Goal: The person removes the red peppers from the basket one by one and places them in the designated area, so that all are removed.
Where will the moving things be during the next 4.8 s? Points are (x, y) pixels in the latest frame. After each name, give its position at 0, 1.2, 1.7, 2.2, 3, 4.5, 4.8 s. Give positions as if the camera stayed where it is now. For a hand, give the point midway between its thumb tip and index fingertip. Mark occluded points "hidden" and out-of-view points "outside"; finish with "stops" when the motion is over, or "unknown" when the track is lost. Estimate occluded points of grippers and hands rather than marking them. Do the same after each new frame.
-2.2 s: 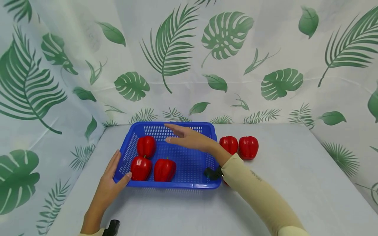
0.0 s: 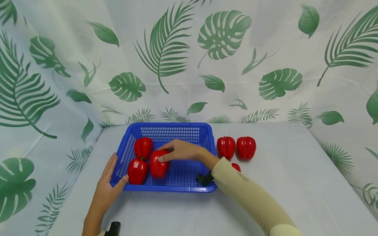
red bell pepper: (159, 164) (189, 149) (205, 147) (224, 149) (254, 160) (255, 176) (250, 176)
right hand: (164, 157) (196, 141) (213, 139) (231, 141) (261, 151) (258, 167) (263, 161)

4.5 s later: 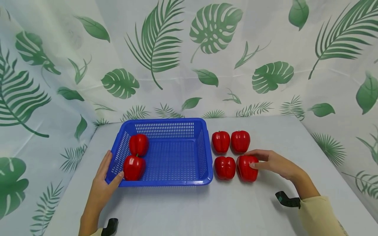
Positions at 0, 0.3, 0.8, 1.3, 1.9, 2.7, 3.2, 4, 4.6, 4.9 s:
right hand: (252, 160) (256, 154) (256, 131) (234, 117) (200, 110) (163, 113) (150, 121) (144, 134) (144, 138) (144, 139)

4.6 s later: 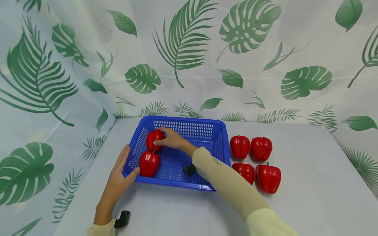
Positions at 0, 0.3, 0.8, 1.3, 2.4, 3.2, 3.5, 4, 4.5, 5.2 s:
red bell pepper: (155, 141) (155, 141) (155, 141) (156, 137) (173, 126) (188, 125) (196, 124) (210, 124) (228, 123) (256, 124)
right hand: (162, 136) (162, 136) (162, 135) (163, 132) (181, 121) (197, 119) (205, 117) (220, 118) (238, 118) (267, 119)

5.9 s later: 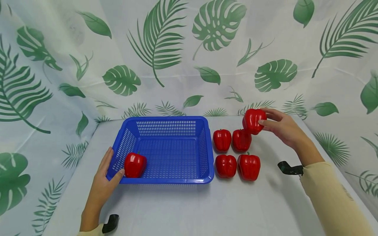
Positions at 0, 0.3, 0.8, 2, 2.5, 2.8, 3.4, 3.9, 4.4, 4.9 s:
red bell pepper: (254, 121) (262, 125) (266, 133) (263, 141) stops
right hand: (265, 115) (272, 118) (276, 127) (272, 129) (267, 114) (258, 110) (224, 104) (202, 105) (184, 111) (164, 121)

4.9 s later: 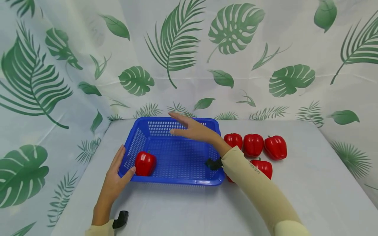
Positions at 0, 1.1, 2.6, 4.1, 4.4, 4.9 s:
red bell pepper: (145, 163) (145, 163) (144, 165) (150, 146) (153, 143) (161, 142)
right hand: (176, 122) (154, 141) (148, 160) (157, 139) (160, 136) (168, 134)

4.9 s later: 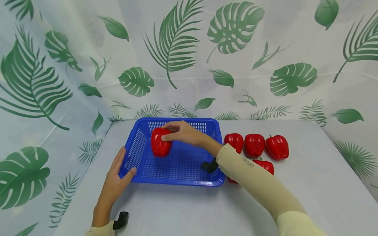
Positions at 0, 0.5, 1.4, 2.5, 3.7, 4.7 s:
red bell pepper: (161, 142) (173, 139) (193, 132) (231, 131) (283, 149) (295, 170)
right hand: (168, 135) (180, 131) (201, 124) (241, 123) (292, 141) (305, 161)

